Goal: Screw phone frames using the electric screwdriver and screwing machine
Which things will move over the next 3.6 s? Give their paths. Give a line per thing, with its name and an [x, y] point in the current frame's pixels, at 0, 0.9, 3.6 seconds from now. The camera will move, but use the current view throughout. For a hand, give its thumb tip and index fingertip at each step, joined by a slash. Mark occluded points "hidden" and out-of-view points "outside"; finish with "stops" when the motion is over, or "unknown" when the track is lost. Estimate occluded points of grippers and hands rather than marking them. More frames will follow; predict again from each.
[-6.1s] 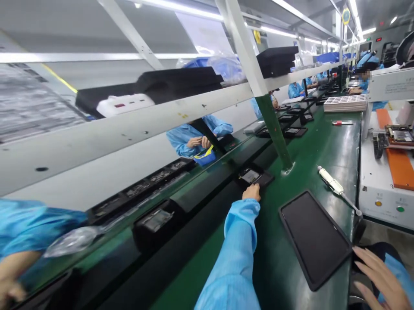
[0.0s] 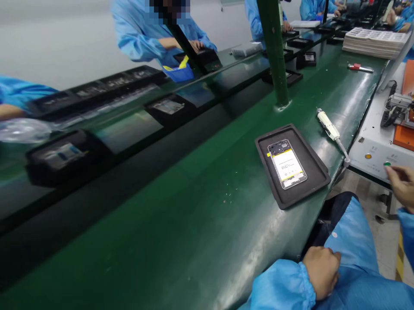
phone frame with white battery: [287, 164] [289, 152] hidden
black foam tray: [292, 169] [292, 169] [292, 159]
left hand: [340, 279]/[336, 266] [333, 266]/[334, 261] [212, 232]/[194, 216]

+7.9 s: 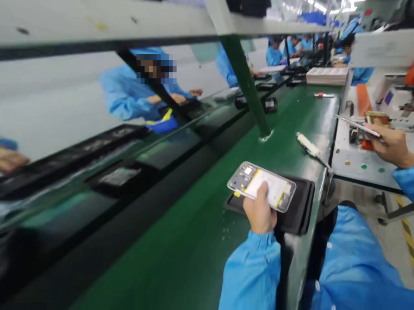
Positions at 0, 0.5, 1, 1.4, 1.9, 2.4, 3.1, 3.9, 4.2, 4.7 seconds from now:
white electric screwdriver: [308, 145] [308, 145] [308, 145] [308, 145] [308, 145] [308, 145] [308, 145] [308, 145] [310, 152] [323, 167]
phone frame with white battery: [361, 127] [276, 200] [271, 198] stops
phone frame with white battery: [261, 186] [208, 194] [351, 151] [379, 101] [370, 125] [367, 128] [376, 124] hidden hidden hidden
left hand: [263, 185]/[260, 180] [235, 191]/[225, 189] [343, 222]/[333, 202] [338, 226]/[342, 217] [338, 227]/[341, 220] [340, 228]/[345, 220] [346, 231]/[348, 226] [348, 227]/[345, 228] [349, 230]/[344, 229] [339, 240]/[345, 231]
right hand: [366, 138]/[359, 130] [282, 214]/[276, 194] [337, 141]/[339, 128] [368, 105]/[377, 100] [368, 113]/[370, 114] [367, 114]/[372, 113] [379, 167]/[388, 179] [307, 142]/[298, 145] [309, 147]/[308, 149] [322, 157]/[318, 160]

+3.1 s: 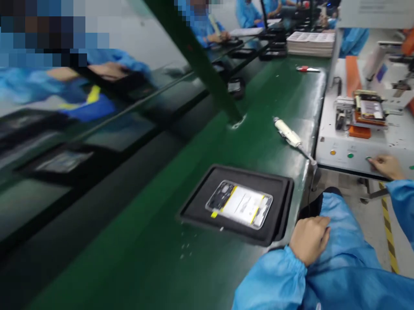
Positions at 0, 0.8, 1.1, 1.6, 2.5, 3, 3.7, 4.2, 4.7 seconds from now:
white electric screwdriver: [288, 133] [288, 133] [292, 140] [307, 159] outside [251, 207] [239, 189] [204, 223] [237, 198]
left hand: [329, 229]/[332, 222] [332, 224]/[328, 224] [333, 226]/[327, 224] [321, 248]/[327, 236] [341, 281]/[321, 254] [287, 193]/[255, 153] [269, 177]/[243, 150] [248, 187]/[226, 166] [260, 185]/[238, 166]
right hand: [368, 156]/[375, 168] [290, 127]/[278, 130] [292, 133]/[291, 135] [307, 146]/[302, 149] [318, 240]/[304, 221] [240, 205]/[240, 177] [230, 204]/[237, 178] unknown

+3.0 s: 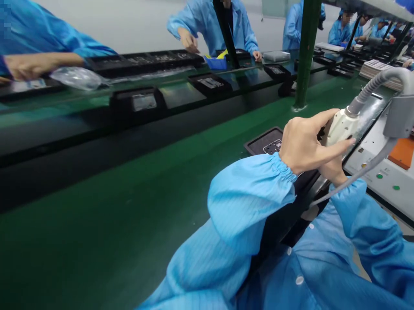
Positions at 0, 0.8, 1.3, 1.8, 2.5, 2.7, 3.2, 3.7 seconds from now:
white electric screwdriver: [341, 131] [321, 131] [311, 131] [317, 135] [341, 140] [333, 138] [332, 135] [332, 135]
phone frame with white battery: [274, 147] [274, 147] [274, 147] [274, 147] [274, 147] [274, 147] [287, 151] [285, 150]
left hand: [351, 141]/[343, 114] [332, 137]/[324, 116] [320, 135]/[314, 119] [327, 138]/[320, 121] [258, 190]/[258, 193] [263, 193]/[264, 198] [272, 170]/[273, 184] [280, 171]/[274, 185]
right hand: [302, 149]/[303, 136] [292, 148]/[296, 138] unknown

